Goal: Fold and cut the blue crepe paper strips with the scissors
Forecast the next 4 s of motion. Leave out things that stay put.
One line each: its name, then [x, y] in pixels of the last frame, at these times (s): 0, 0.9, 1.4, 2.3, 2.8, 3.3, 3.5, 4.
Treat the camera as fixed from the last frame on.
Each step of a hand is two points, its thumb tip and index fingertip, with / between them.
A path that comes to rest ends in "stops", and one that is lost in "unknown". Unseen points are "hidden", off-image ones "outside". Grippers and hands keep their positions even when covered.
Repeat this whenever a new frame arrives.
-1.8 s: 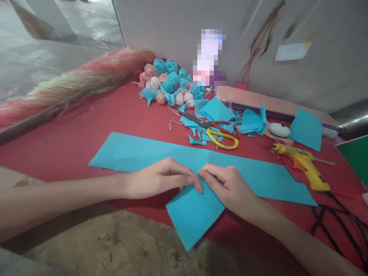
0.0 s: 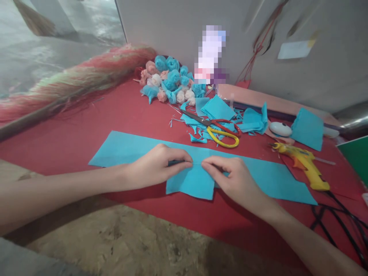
small folded blue crepe paper: [191, 178] [203, 184] [211, 165] [205, 178] [198, 164] [202, 194] [200, 177] [201, 176]
left hand: [191, 165]/[191, 171] [192, 171]/[189, 176] [186, 161]/[178, 172] [192, 159]/[168, 164] [188, 151]/[164, 155] [196, 171]/[169, 174] [192, 159]/[167, 165] [191, 152]/[164, 156]
right hand: [201, 166]/[199, 176] [202, 170]/[197, 177] [215, 150]/[211, 157] [208, 162]/[235, 178] [226, 139]/[230, 161] [202, 168]/[201, 179] [211, 162]/[214, 174] [225, 171]/[237, 182]

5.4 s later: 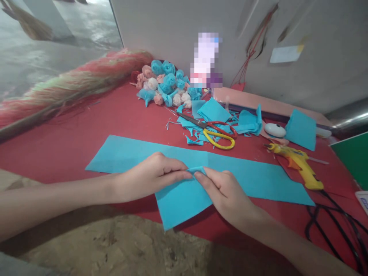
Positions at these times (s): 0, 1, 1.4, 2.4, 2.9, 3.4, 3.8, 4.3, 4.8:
small folded blue crepe paper: [183, 199] [198, 169] [204, 163] [209, 111] stops
long blue crepe paper strip: [205, 163] [205, 163] [205, 163] [197, 168] [198, 155] [188, 185] [174, 170] [176, 171] [169, 175]
left hand: [190, 175]/[175, 186] [186, 161]/[162, 173] [180, 148]/[156, 175] [183, 185]/[185, 179] [173, 158]/[171, 163] [168, 141]/[156, 142] [159, 148]/[164, 148] [150, 146]/[161, 149] [126, 167]/[142, 171]
right hand: [194, 172]/[208, 192] [210, 154]/[227, 171] [215, 148]/[240, 165] [216, 169]/[213, 163] [251, 184]/[231, 175] [239, 174]/[224, 176] [217, 166]/[214, 164] [217, 166]/[211, 163] [229, 215]/[212, 208]

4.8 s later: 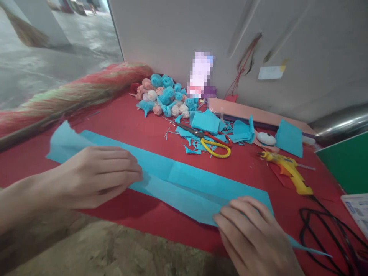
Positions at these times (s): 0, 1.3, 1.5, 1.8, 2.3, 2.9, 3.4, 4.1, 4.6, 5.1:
long blue crepe paper strip: [170, 186] [153, 176] [153, 176] [149, 171] [141, 167] [128, 170] [122, 173] [92, 165] [111, 166] [111, 166]
scissors with red and yellow handles: [201, 134] [204, 135] [205, 138] [238, 121] [283, 160] [243, 211] [238, 212] [218, 206] [215, 213] [211, 221]
left hand: [129, 179]/[144, 183] [154, 160]/[161, 157] [151, 160]/[160, 156] [145, 153]/[156, 150] [128, 145]/[139, 143] [150, 157]/[157, 154] [111, 150]/[116, 157] [148, 150]/[153, 148] unknown
right hand: [229, 225]/[213, 218] [233, 149]/[218, 126] [232, 154]/[221, 132] [241, 168]/[232, 134] [264, 176]/[255, 156] [264, 217]/[236, 197] [262, 218]/[236, 197] [239, 209]/[217, 188] [234, 216]/[212, 194] [233, 222]/[207, 199]

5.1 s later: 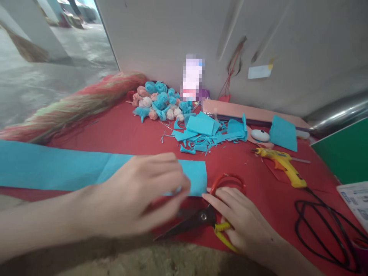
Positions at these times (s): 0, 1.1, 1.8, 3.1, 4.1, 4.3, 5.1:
long blue crepe paper strip: [103, 170] [101, 171] [101, 171] [106, 170] [108, 174] [110, 172] [120, 169]
scissors with red and yellow handles: [204, 217] [237, 188] [238, 189] [243, 185] [229, 200] [225, 199] [230, 204]
left hand: [179, 180]/[178, 185] [170, 170]/[177, 164] [171, 170]/[181, 167] [177, 169]/[178, 172] [180, 186]/[195, 183] [184, 184]/[197, 181] [188, 193]/[200, 185]
right hand: [228, 217]/[203, 197] [252, 192]/[236, 173] [253, 193]/[236, 174] [259, 191]/[245, 171] [252, 203]/[226, 180] [247, 201]/[223, 179] [255, 205]/[227, 189]

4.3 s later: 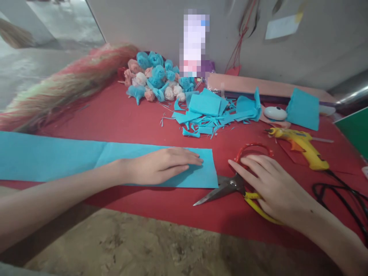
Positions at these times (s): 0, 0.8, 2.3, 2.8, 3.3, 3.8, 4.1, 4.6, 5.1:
long blue crepe paper strip: [99, 159] [108, 156] [107, 159] [106, 160] [105, 160] [103, 161] [103, 162] [103, 162] [125, 164]
scissors with red and yellow handles: [233, 184] [239, 188] [230, 191] [232, 192] [240, 193] [219, 189] [220, 192] [220, 195] [250, 189]
left hand: [188, 169]/[202, 165] [193, 179]/[206, 170] [190, 173]/[206, 170] [189, 173]/[205, 169] [190, 173]/[206, 169] [191, 172]/[206, 168] [191, 172]/[206, 167] [190, 169]/[208, 167] [179, 168]/[189, 171]
right hand: [258, 185]/[231, 163] [267, 189]/[236, 173] [252, 193]/[230, 168] [251, 190]/[235, 178] [255, 197]/[241, 174] [236, 194]/[223, 170] [240, 194]/[223, 172] [237, 194]/[226, 180] [269, 188]/[251, 172]

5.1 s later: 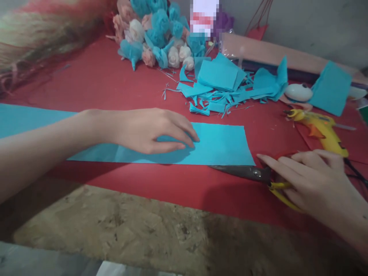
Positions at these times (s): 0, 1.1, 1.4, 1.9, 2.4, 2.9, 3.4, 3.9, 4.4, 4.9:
long blue crepe paper strip: [118, 140] [126, 139] [125, 139] [123, 141] [120, 142] [117, 142] stops
scissors with red and yellow handles: [257, 173] [244, 171] [247, 173] [250, 176] [236, 168] [233, 168] [234, 169] [238, 171] [230, 168] [223, 167]
left hand: [186, 148]/[195, 152] [183, 147]/[206, 151] [183, 148]/[205, 151] [187, 156]/[205, 153] [188, 155]/[207, 153] [190, 155]/[207, 153] [188, 156]/[207, 155] [189, 156]/[207, 154] [189, 159]/[207, 155] [188, 162]/[206, 154]
right hand: [279, 174]/[262, 157] [270, 170]/[246, 150] [272, 172]/[250, 151] [273, 181]/[257, 148] [260, 172]/[243, 140] [257, 166]/[236, 139] [261, 166]/[237, 148] [264, 174]/[242, 144] [255, 168]/[233, 141] [247, 165]/[227, 139]

